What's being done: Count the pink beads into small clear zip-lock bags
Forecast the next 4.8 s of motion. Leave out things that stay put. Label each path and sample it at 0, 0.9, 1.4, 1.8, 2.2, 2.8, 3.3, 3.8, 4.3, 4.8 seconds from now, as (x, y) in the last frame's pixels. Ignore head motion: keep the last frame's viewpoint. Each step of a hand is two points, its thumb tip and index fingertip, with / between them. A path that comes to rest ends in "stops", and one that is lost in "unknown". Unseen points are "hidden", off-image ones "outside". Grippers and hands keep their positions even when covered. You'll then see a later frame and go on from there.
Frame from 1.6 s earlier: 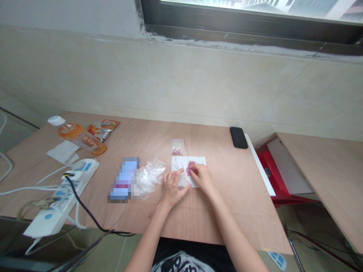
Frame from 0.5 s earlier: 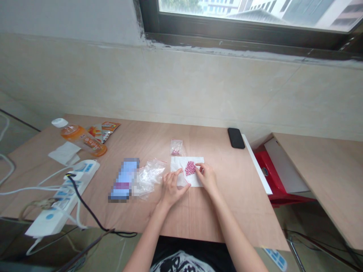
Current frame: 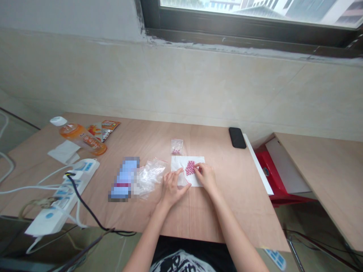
small clear zip-lock bag: (181, 181) (182, 181) (183, 181) (187, 188) (192, 193) (192, 195) (191, 194) (192, 197) (193, 196) (185, 179)
left hand: (188, 184)/(183, 170) (187, 186)/(183, 169) (191, 186)/(188, 170) (192, 177)/(191, 172) (195, 181)/(194, 177) (190, 183)/(194, 181) (186, 182)/(189, 181) (192, 186)/(194, 189) (192, 186)/(196, 177) (181, 173)/(184, 166)
right hand: (195, 168)/(194, 168) (191, 181)/(189, 177) (193, 181)/(191, 177) (198, 178)/(196, 173) (199, 181)/(194, 176) (200, 183)/(192, 172) (200, 182)/(193, 173) (200, 187)/(192, 180) (201, 186)/(196, 179) (205, 177)/(205, 174)

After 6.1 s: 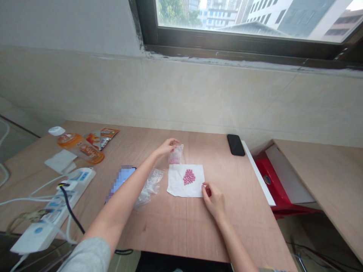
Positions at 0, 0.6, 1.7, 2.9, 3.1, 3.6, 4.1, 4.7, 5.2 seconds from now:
small clear zip-lock bag: hidden hidden (165, 180) (182, 189) stops
left hand: (177, 147)/(179, 144) (163, 153)/(164, 148) (171, 181)/(167, 168) (187, 193)/(183, 177) stops
right hand: (204, 188)/(202, 187) (207, 187)/(204, 182) (206, 188)/(204, 184) (189, 183)/(186, 185) (196, 181)/(195, 180) (196, 182)/(195, 181) (196, 181)/(195, 181) (191, 185)/(190, 186) (199, 179)/(197, 176)

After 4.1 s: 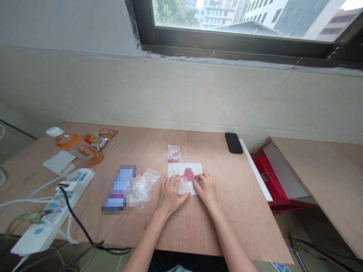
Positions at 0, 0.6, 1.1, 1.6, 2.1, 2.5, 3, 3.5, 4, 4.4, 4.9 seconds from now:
right hand: (195, 179)/(195, 179) (190, 183)/(190, 184) (198, 177)/(196, 175) (195, 176)/(194, 176) (189, 184)/(188, 184) (196, 180)/(194, 178) (195, 180)/(193, 180) (194, 182)/(192, 181) (192, 182)/(193, 184) (189, 184)/(189, 185) (192, 181)/(192, 181)

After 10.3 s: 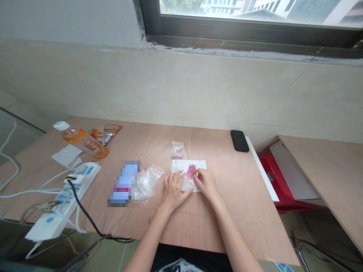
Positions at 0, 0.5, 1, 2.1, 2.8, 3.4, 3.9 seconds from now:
small clear zip-lock bag: (186, 183) (186, 183) (186, 183) (188, 193) (190, 200) (191, 204) (195, 206)
left hand: (191, 188)/(187, 175) (191, 188)/(187, 175) (190, 188)/(186, 175) (186, 182)/(185, 186) (190, 190)/(189, 196) (193, 195)/(193, 201) (192, 196)/(194, 204)
right hand: (195, 176)/(194, 174) (195, 177)/(194, 176) (191, 180)/(190, 179) (196, 184)/(196, 178) (198, 188)/(196, 177) (200, 193)/(193, 182) (204, 191)/(199, 184)

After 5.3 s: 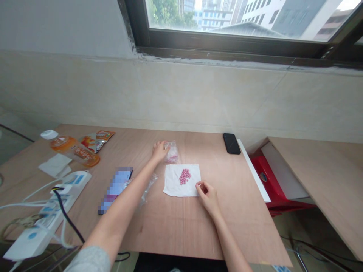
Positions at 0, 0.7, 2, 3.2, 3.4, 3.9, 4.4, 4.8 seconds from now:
left hand: (169, 147)/(168, 142) (156, 180)/(148, 168) (178, 190)/(175, 178) (179, 190)/(176, 177) unknown
right hand: (197, 186)/(196, 188) (197, 186)/(197, 189) (189, 183)/(187, 182) (186, 185)/(186, 185) (186, 185)/(186, 185) (184, 185)/(184, 186) (186, 183)/(186, 183) (186, 182)/(185, 184)

